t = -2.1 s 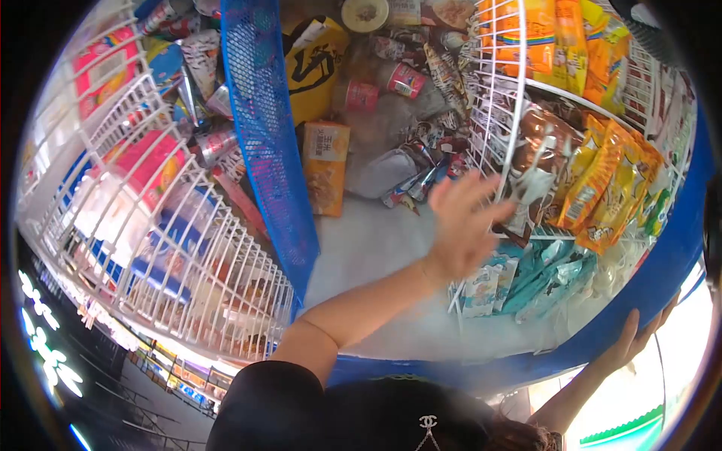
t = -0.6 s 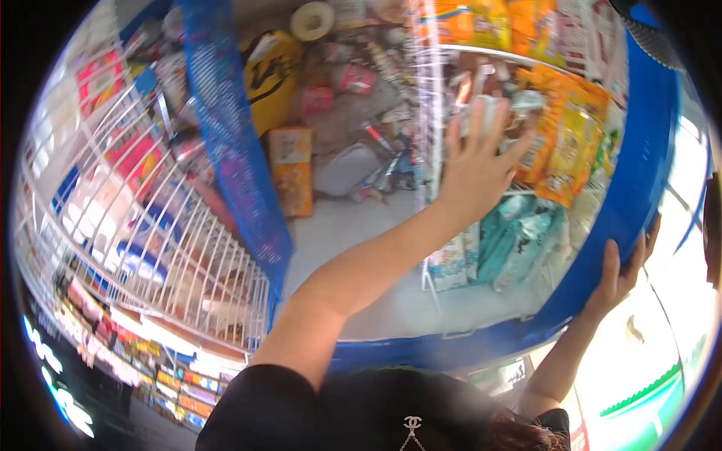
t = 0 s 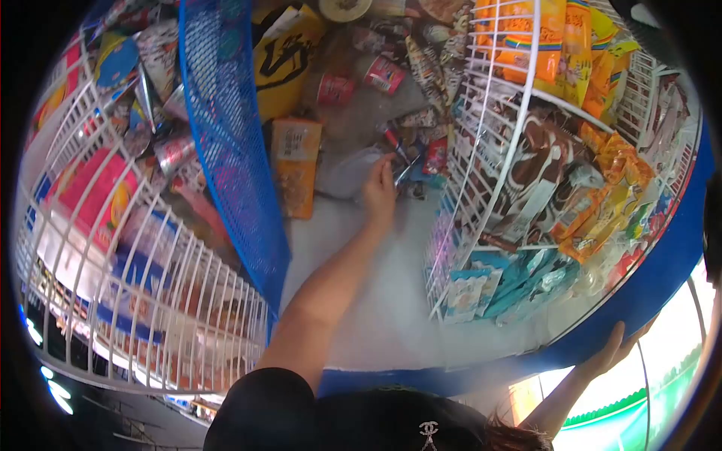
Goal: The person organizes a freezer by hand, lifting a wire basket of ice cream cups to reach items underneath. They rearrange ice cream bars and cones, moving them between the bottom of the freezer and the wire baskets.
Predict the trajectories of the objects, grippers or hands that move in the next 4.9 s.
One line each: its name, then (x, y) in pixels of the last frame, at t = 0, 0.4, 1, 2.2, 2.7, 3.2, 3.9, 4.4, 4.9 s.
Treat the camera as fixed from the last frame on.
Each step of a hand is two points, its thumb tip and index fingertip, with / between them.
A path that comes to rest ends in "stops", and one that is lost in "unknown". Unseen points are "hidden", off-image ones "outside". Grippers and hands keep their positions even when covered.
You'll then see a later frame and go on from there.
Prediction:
dark brown wrapped ice cream bar: (378, 43) (378, 43) (378, 43) (386, 49) (580, 182) (555, 165) (560, 190) stops
yellow ice cream bar packet: (604, 197) (604, 197) (604, 197) (604, 197) (604, 197) (604, 197) (621, 218) (595, 198) (597, 220)
left hand: (393, 164)/(394, 158) (430, 79)/(421, 63) (424, 97)/(412, 80) (379, 58)/(368, 39) (571, 240)/(600, 206) (581, 217)/(606, 179) (624, 227)/(649, 183) (557, 250)/(576, 252) (465, 241)/(470, 238)

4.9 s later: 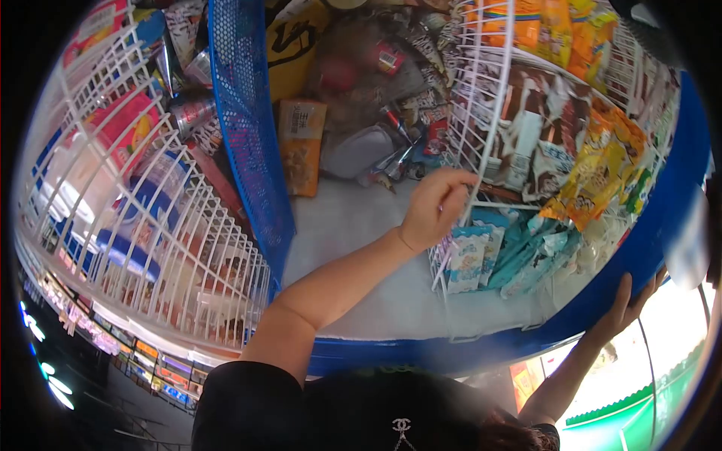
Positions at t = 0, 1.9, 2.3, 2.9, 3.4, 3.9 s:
brown and white ice cream cone: hidden hidden outside outside outside (309, 437)

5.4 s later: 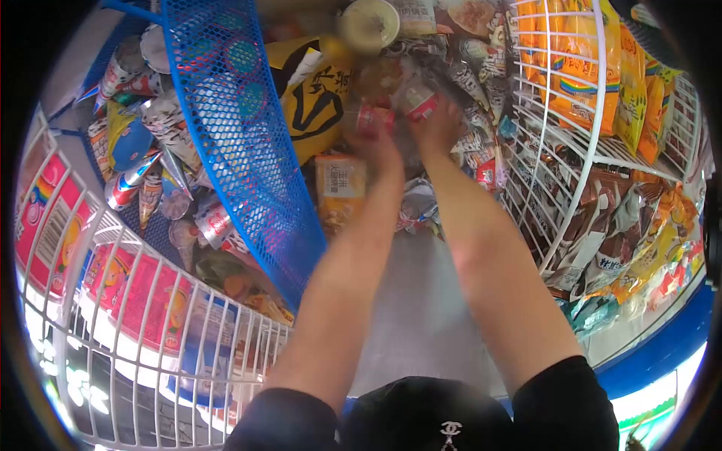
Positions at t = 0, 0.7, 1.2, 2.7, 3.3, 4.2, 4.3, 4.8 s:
pink ice cream cup with clear lid: (373, 120) (456, 336) (118, 410) (94, 349) stops
pink ice cream cup with clear lid: (417, 101) (393, 274) hidden (132, 367) stops
left hand: (383, 115)/(355, 121) (473, 442)/(350, 437) outside/(101, 429) (96, 390)/(75, 366) outside (430, 373)/(421, 393) (436, 359)/(427, 381) (441, 335)/(433, 361)
right hand: (409, 118)/(441, 91) (412, 306)/(457, 236) unknown

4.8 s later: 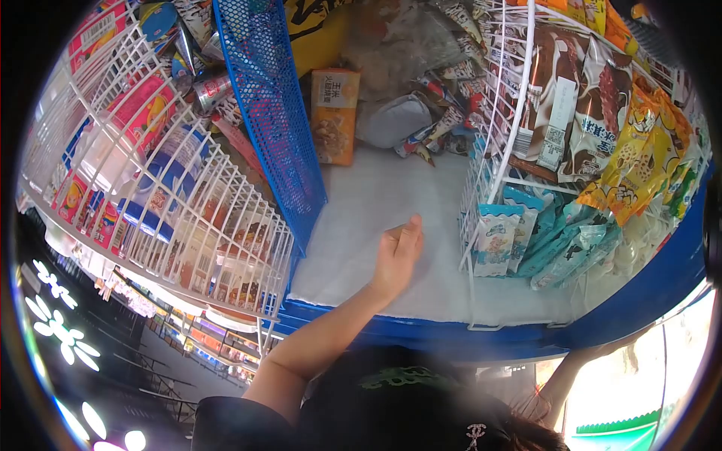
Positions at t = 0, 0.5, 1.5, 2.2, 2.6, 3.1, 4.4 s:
left hand: (415, 215)/(407, 252) (445, 187)/(443, 187) unknown
right hand: (622, 310)/(648, 319) (621, 325)/(650, 323) (380, 423)/(382, 412) (231, 383)/(221, 368) (244, 402)/(231, 388) outside unknown

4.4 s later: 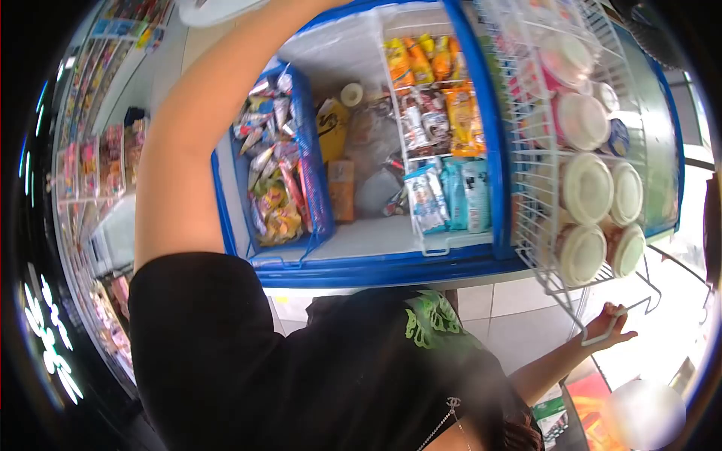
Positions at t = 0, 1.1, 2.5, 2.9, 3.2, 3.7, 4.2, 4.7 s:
pair of white patterned ice cream cones: hidden hidden hidden (414, 155) (400, 149) (255, 149) stops

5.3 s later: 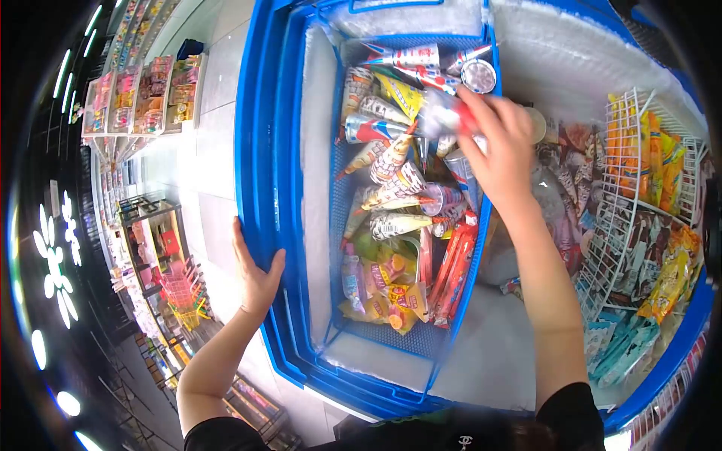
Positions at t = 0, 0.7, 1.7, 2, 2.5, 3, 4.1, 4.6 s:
red and blue ice cream cone: (446, 116) (401, 68) (401, 68) (401, 68) (401, 68) (401, 68) (401, 68) hidden
silver and blue ice cream cone: (527, 278) (527, 278) (516, 282) (529, 256) (408, 68) (443, 83) stops
white chocolate-patterned ice cream cone: hidden hidden hidden hidden hidden (577, 200) (521, 191) (425, 180)
right hand: (468, 134)/(467, 95) (540, 281)/(541, 283) (523, 273)/(535, 260) (522, 257)/(537, 243) (448, 104)/(449, 72) (562, 205)/(586, 201) (495, 200)/(546, 165) (451, 221)/(469, 188)

